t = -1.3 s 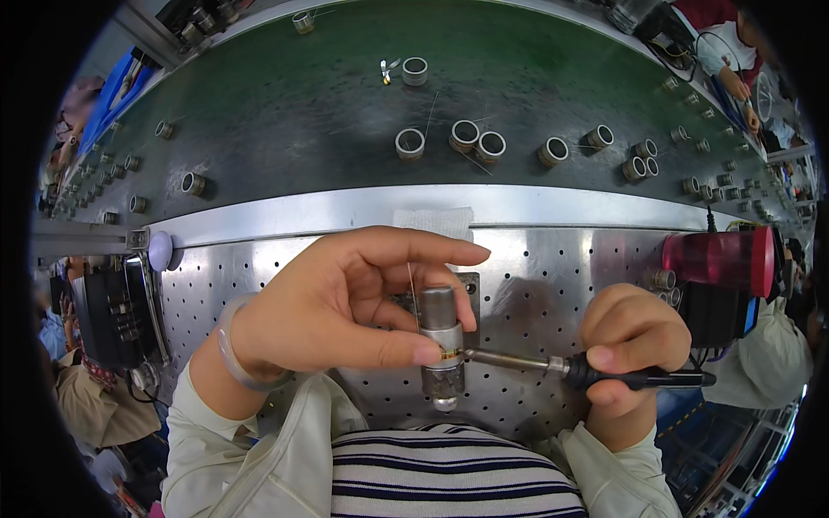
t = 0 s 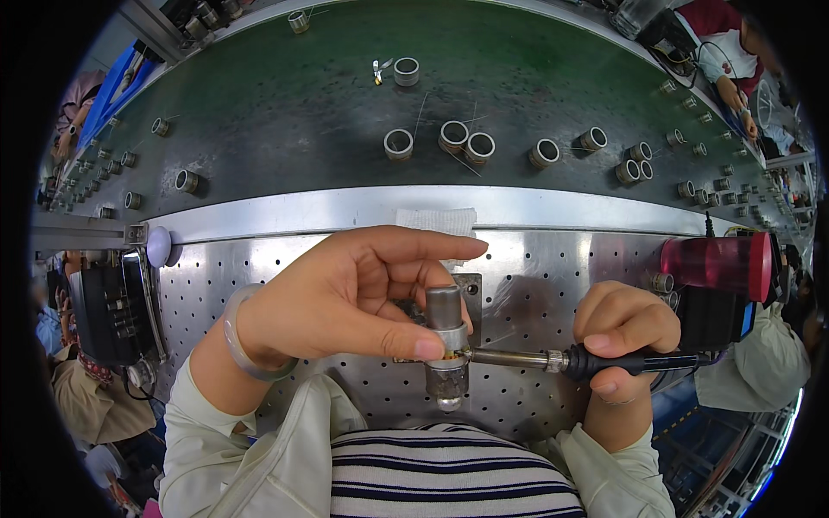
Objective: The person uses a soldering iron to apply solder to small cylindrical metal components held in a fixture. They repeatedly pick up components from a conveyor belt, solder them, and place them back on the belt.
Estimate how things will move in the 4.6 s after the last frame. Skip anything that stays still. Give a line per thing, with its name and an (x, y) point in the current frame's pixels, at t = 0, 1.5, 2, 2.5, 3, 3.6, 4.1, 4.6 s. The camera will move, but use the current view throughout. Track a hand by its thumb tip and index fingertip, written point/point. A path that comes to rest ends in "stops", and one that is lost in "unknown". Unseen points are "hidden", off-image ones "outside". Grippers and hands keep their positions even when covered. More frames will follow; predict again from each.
soldering iron with black handle: (579, 363) (581, 367) (595, 322) (575, 308) (571, 302) (569, 302) (577, 317) (582, 318)
small metal cylinder with wire leads: (447, 344) (451, 346) (385, 209) (167, 109) (161, 122) stops
small metal cylinder with wire leads: (453, 136) (453, 136) (453, 136) (453, 136) (453, 136) (453, 136) (367, 223) (406, 324)
left hand: (437, 357)/(474, 250) (451, 363)/(481, 255) (373, 219)/(403, 147) (185, 109)/(173, 95) (345, 97)/(363, 72) (323, 125)/(327, 83) (366, 238)/(375, 195) (357, 325)/(399, 230)
right hand: (574, 390)/(595, 346) (574, 399)/(598, 353) (624, 336)/(619, 301) (595, 311)/(595, 285) (593, 301)/(591, 285) (589, 303)/(587, 286) (595, 318)/(596, 296) (602, 324)/(600, 298)

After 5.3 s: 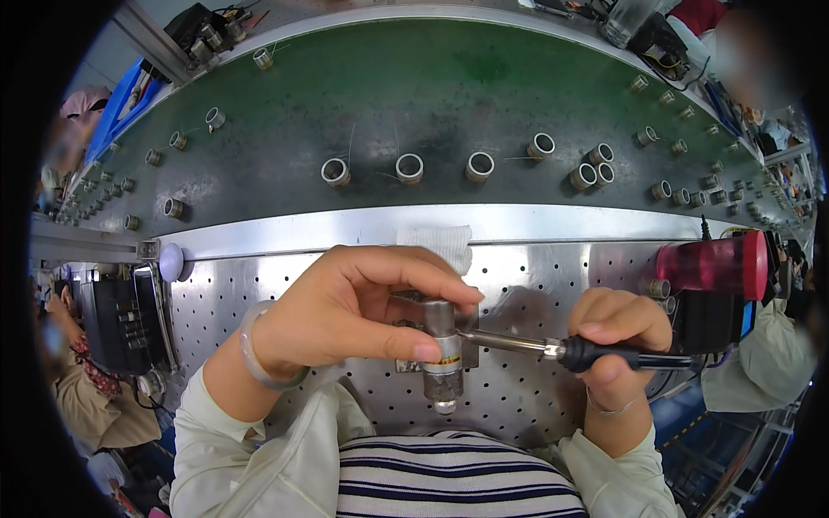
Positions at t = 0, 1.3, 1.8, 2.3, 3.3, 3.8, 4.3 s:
soldering iron with black handle: (576, 354) (578, 367) (583, 368) (590, 371) (601, 366) (619, 354) (607, 356)
small metal cylinder with wire leads: (442, 354) (455, 351) (463, 350) (471, 349) (482, 350) (486, 349) (490, 347)
left hand: (440, 357)/(471, 287) (446, 371)/(438, 351) (453, 373)/(454, 357) (472, 341)/(495, 263) (479, 362)/(501, 265) (463, 353)/(494, 251) (479, 365)/(504, 264)
right hand: (585, 373)/(593, 334) (581, 381)/(592, 347) (581, 391)/(596, 349) (584, 396)/(602, 355) (599, 387)/(615, 352) (625, 374)/(629, 337) (606, 382)/(620, 340)

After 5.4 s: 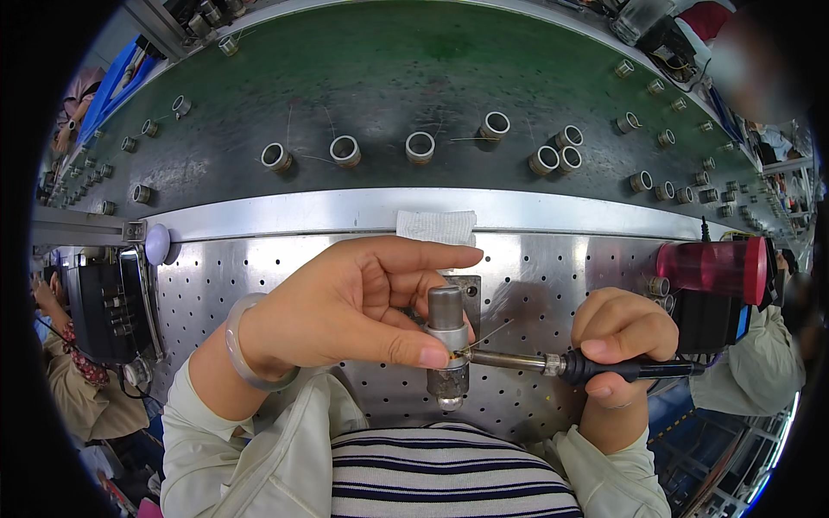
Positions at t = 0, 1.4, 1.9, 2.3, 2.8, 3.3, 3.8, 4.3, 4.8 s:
soldering iron with black handle: (575, 366) (592, 361) (595, 361) (590, 346) (601, 344) (596, 356) (573, 363) (572, 370) (565, 369)
small metal cylinder with wire leads: (448, 344) (458, 345) (190, 85) (163, 112) stops
small metal cylinder with wire leads: (345, 150) (345, 150) (345, 150) (345, 150) (421, 278) (440, 341) (444, 345) (449, 345) (441, 345)
left hand: (443, 364)/(474, 256) (443, 359)/(482, 250) (226, 91)/(218, 67) (270, 127)/(256, 94) (409, 283)/(406, 258) (414, 342)/(458, 241) (435, 354)/(450, 305) (426, 367)/(430, 352) (430, 347)/(468, 266)
right hand: (570, 393)/(590, 351) (597, 377)/(606, 339) (603, 375)/(614, 332) (600, 361)/(611, 324) (614, 359)/(620, 319) (604, 366)/(614, 329) (575, 374)/(588, 342) (564, 396)/(587, 355) (559, 394)/(580, 357)

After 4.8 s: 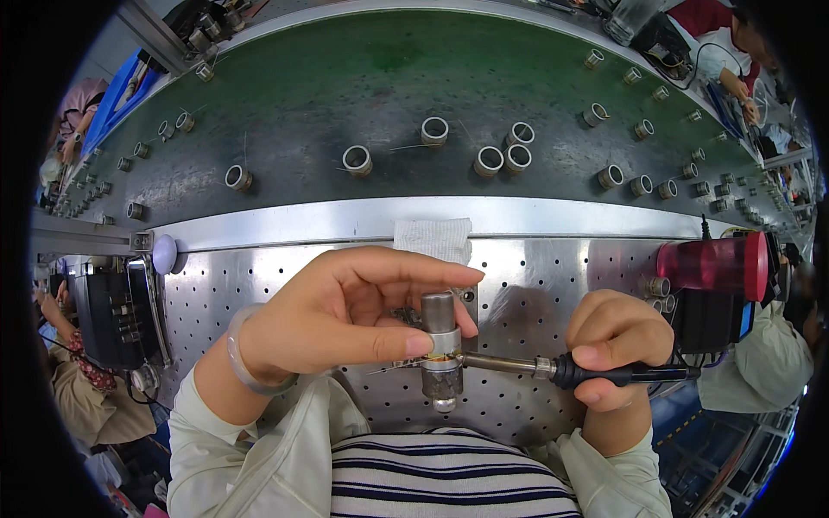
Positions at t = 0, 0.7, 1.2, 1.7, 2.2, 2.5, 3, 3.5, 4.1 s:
soldering iron with black handle: (566, 370) (569, 373) (560, 368) (552, 372) (554, 372) (546, 373) (550, 373) (556, 372) (549, 354)
small metal cylinder with wire leads: (442, 348) (431, 349) (428, 348) (426, 350) (420, 350) (415, 351) (408, 353) (392, 352) (172, 129)
left hand: (432, 350)/(469, 271) (414, 368)/(453, 251) (418, 366)/(452, 253) (423, 363)/(453, 254) (416, 364)/(446, 255) (416, 363)/(443, 254) (406, 366)/(438, 258) (400, 363)/(438, 253) (187, 127)/(174, 116)
right hand: (560, 396)/(580, 359) (572, 391)/(585, 353) (559, 387)/(576, 348) (545, 399)/(566, 359) (548, 399)/(567, 357) (540, 401)/(560, 358) (543, 399)/(562, 357) (557, 390)/(569, 351) (557, 367)/(570, 335)

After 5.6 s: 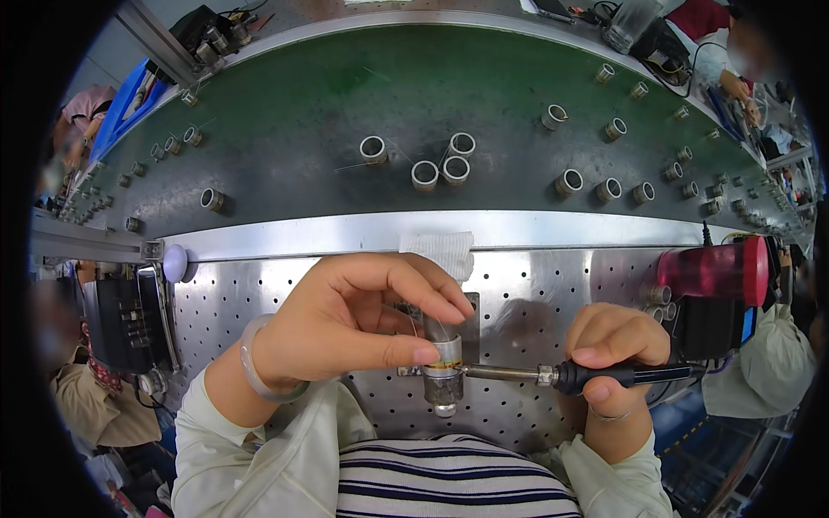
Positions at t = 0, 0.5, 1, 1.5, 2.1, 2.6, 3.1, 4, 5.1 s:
soldering iron with black handle: (569, 377) (567, 380) (569, 382) (570, 380) (593, 369) (574, 375) (580, 368) stops
small metal cylinder with wire leads: (443, 356) (448, 351) (451, 352) (453, 352) (457, 355) (458, 354) (459, 352) stops
left hand: (431, 365)/(450, 316) (431, 372)/(436, 359) (433, 373)/(434, 360) (437, 361)/(473, 300) (450, 368)/(477, 263) (450, 369)/(476, 261) (448, 364)/(473, 255) (453, 365)/(476, 256) (464, 361)/(475, 255)
right hand: (569, 389)/(584, 358) (564, 397)/(584, 363) (564, 406)/(586, 368) (561, 407)/(583, 367) (591, 388)/(605, 353) (575, 400)/(589, 359) (577, 390)/(594, 352) stops

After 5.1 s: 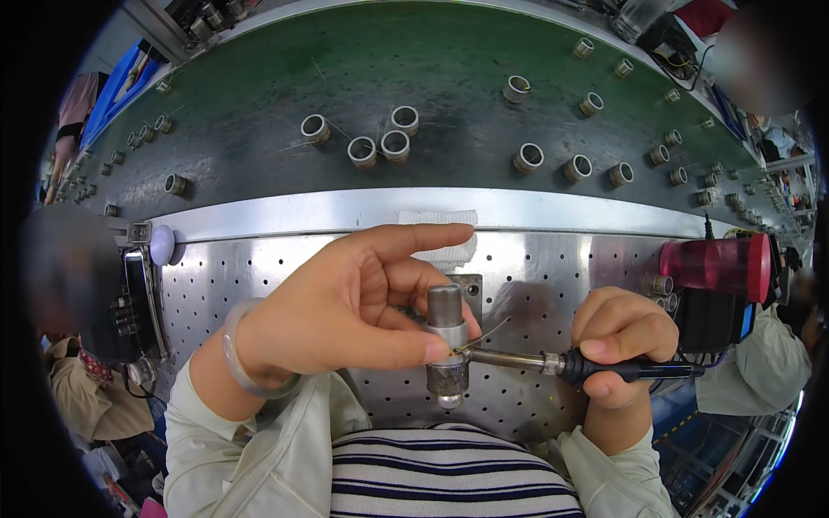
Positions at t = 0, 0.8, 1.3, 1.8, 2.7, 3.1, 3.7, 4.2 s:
soldering iron with black handle: (573, 365) (570, 351) (569, 346) (576, 350) (556, 369) (552, 369) (556, 366) (556, 374)
small metal cylinder with wire leads: (448, 342) (166, 121) stops
small metal cylinder with wire leads: (361, 152) (361, 152) (327, 162) (413, 301) (424, 341) (429, 343) stops
left hand: (448, 354)/(462, 235) (177, 119)/(167, 108) (310, 176)/(311, 138) (389, 337)/(427, 296) (414, 356)/(454, 303) (407, 370)/(407, 345) (404, 370)/(410, 348) (411, 348)/(459, 274)
right hand: (572, 390)/(590, 350) (579, 365)/(590, 330) (582, 360)/(588, 325) (587, 366)/(595, 328) (556, 379)/(571, 343) (553, 386)/(572, 349) (552, 388)/(570, 349) (549, 396)/(569, 361)

